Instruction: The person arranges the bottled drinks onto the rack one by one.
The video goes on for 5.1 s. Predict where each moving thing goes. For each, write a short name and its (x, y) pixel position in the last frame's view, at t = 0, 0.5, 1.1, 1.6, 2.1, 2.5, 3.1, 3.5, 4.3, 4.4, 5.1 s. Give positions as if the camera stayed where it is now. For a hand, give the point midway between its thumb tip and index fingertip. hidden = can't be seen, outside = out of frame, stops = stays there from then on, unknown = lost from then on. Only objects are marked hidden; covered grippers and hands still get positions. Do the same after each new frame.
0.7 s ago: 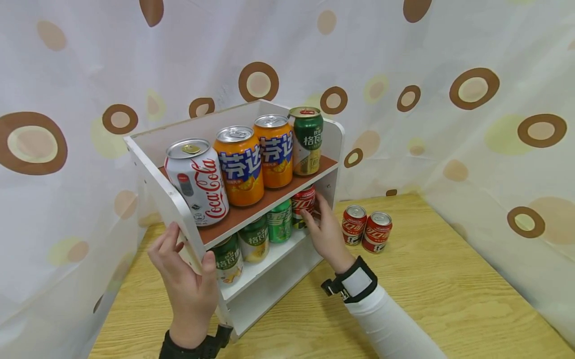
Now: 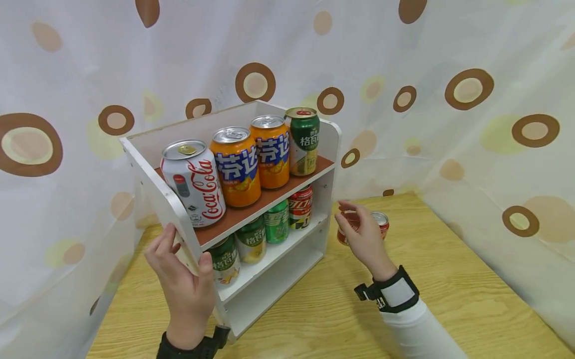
small red Coca-Cola can: (379, 227) (379, 227) (374, 232) (374, 232) (375, 232) (375, 231) (351, 240) (339, 244) (319, 250) (318, 251) (303, 255)
right hand: (343, 208) (376, 213) (381, 221) (378, 223) (381, 223) (380, 222) (357, 230) (345, 234) (325, 240) (323, 240) (310, 241)

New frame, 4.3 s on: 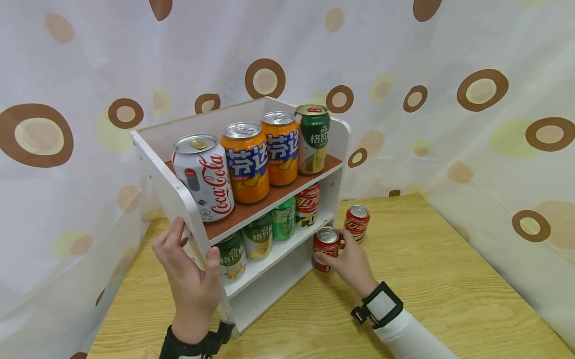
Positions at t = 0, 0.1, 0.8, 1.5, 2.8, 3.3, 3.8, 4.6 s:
small red Coca-Cola can: (325, 249) (324, 249) (310, 253) (300, 255) stops
right hand: (330, 239) (329, 239) (315, 239) (305, 236) (307, 235) (306, 238) stops

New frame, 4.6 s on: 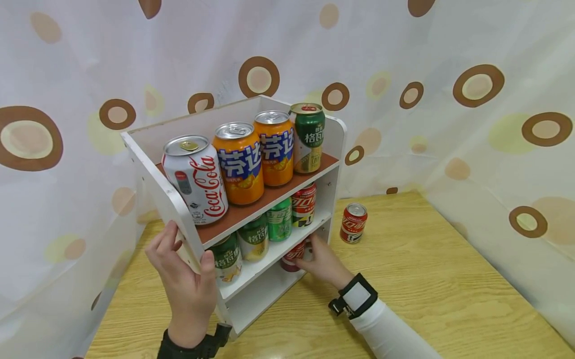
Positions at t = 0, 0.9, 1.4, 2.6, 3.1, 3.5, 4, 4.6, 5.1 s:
small red Coca-Cola can: (293, 256) (280, 269) (271, 276) (251, 294) (245, 300) (242, 302) (240, 305) stops
right hand: (303, 239) (290, 250) (283, 257) (263, 274) (258, 277) (254, 280) (251, 282) (248, 283) (253, 282)

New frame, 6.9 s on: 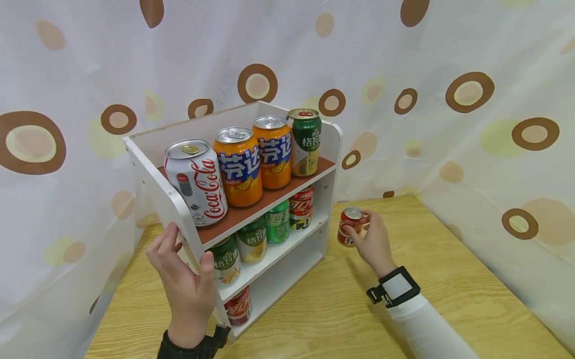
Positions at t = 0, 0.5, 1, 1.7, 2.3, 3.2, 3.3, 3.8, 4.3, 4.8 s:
small red Coca-Cola can: (350, 226) (351, 227) (351, 226) (350, 226) (356, 228) (348, 235) (347, 237) (334, 249) (323, 253) (311, 254)
right hand: (359, 217) (359, 218) (358, 217) (356, 219) (362, 220) (352, 228) (351, 231) (337, 243) (325, 247) (316, 245)

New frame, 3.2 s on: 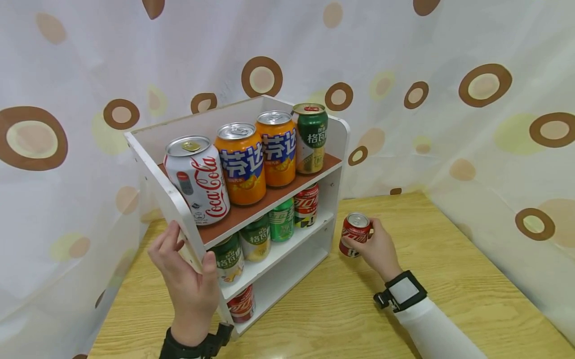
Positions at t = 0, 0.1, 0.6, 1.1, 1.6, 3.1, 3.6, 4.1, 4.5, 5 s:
small red Coca-Cola can: (354, 234) (353, 237) (340, 249) (328, 253) (316, 254) (303, 253) stops
right hand: (358, 227) (356, 229) (342, 241) (330, 245) (320, 244) (308, 234) stops

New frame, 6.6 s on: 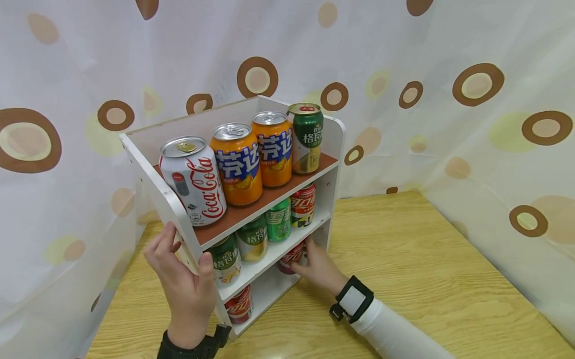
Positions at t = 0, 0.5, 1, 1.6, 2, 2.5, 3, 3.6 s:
small red Coca-Cola can: (291, 259) (285, 264) (275, 271) (267, 278) (265, 280) (261, 283) stops
right hand: (301, 242) (295, 247) (287, 254) (279, 260) (276, 261) (272, 264) stops

